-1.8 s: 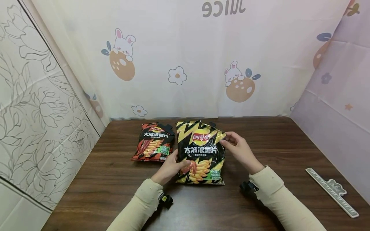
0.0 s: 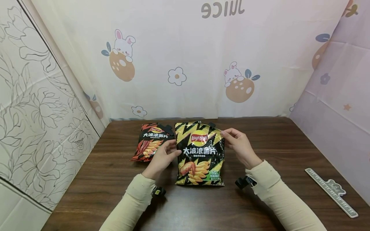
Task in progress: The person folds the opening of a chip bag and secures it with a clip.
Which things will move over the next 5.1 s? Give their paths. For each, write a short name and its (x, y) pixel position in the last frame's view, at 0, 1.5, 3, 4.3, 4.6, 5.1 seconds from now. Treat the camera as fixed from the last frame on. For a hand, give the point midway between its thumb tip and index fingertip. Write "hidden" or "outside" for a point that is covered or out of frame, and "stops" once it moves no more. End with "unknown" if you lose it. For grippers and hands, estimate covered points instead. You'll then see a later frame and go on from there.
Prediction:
left hand: (184, 146) (210, 123) (214, 126) (212, 126) (212, 126) (215, 129)

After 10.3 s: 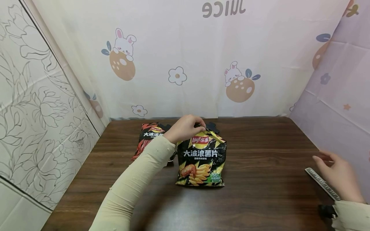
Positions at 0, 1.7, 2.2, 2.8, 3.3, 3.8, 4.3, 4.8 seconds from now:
long white piano-key clip: (331, 190) hidden (322, 186) (311, 179) (299, 170) (283, 154) (269, 139) (250, 129)

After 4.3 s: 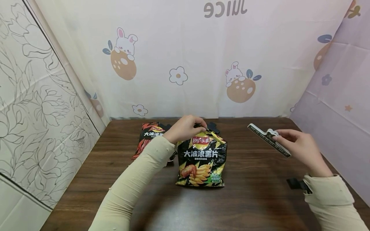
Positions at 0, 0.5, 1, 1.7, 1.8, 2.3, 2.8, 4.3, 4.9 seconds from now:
long white piano-key clip: (269, 139) (251, 130) (232, 127) (223, 134) (223, 134) (222, 138) (219, 138) (217, 136) (218, 135)
left hand: (212, 130) (212, 130) (211, 128) (209, 127) (208, 127) (209, 127) (209, 126) (193, 116) (186, 128)
right hand: (281, 136) (263, 126) (245, 124) (236, 130) (236, 130) (233, 134) (230, 133) (227, 130) (227, 130)

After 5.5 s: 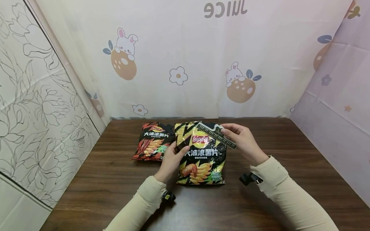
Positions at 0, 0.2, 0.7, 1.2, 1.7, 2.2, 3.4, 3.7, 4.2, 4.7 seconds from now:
large yellow and black chip bag: (201, 154) (201, 153) (202, 153) (202, 153) (202, 153) (202, 153) (209, 151) (214, 151) (224, 150) (238, 149)
long white piano-key clip: (217, 134) (217, 134) (218, 133) (218, 133) (218, 133) (219, 134) (225, 132) (230, 132) (241, 131) (257, 132)
left hand: (193, 143) (194, 148) (194, 151) (195, 152) (195, 152) (195, 152) (198, 149) (204, 148) (213, 147) (224, 152)
right hand: (226, 128) (227, 128) (228, 127) (230, 129) (229, 139) (223, 151) (225, 153) (232, 150) (243, 149) (257, 147)

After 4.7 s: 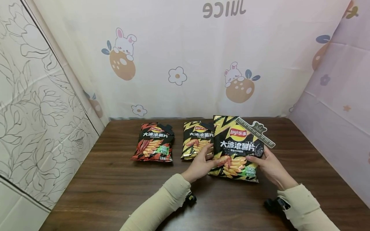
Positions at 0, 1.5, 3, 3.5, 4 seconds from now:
large yellow and black chip bag: (237, 149) (251, 141) (251, 140) hidden hidden
long white piano-key clip: (256, 132) (266, 124) (259, 125) hidden hidden
left hand: (223, 152) (240, 163) stops
right hand: (256, 147) (269, 138) (270, 135) unknown

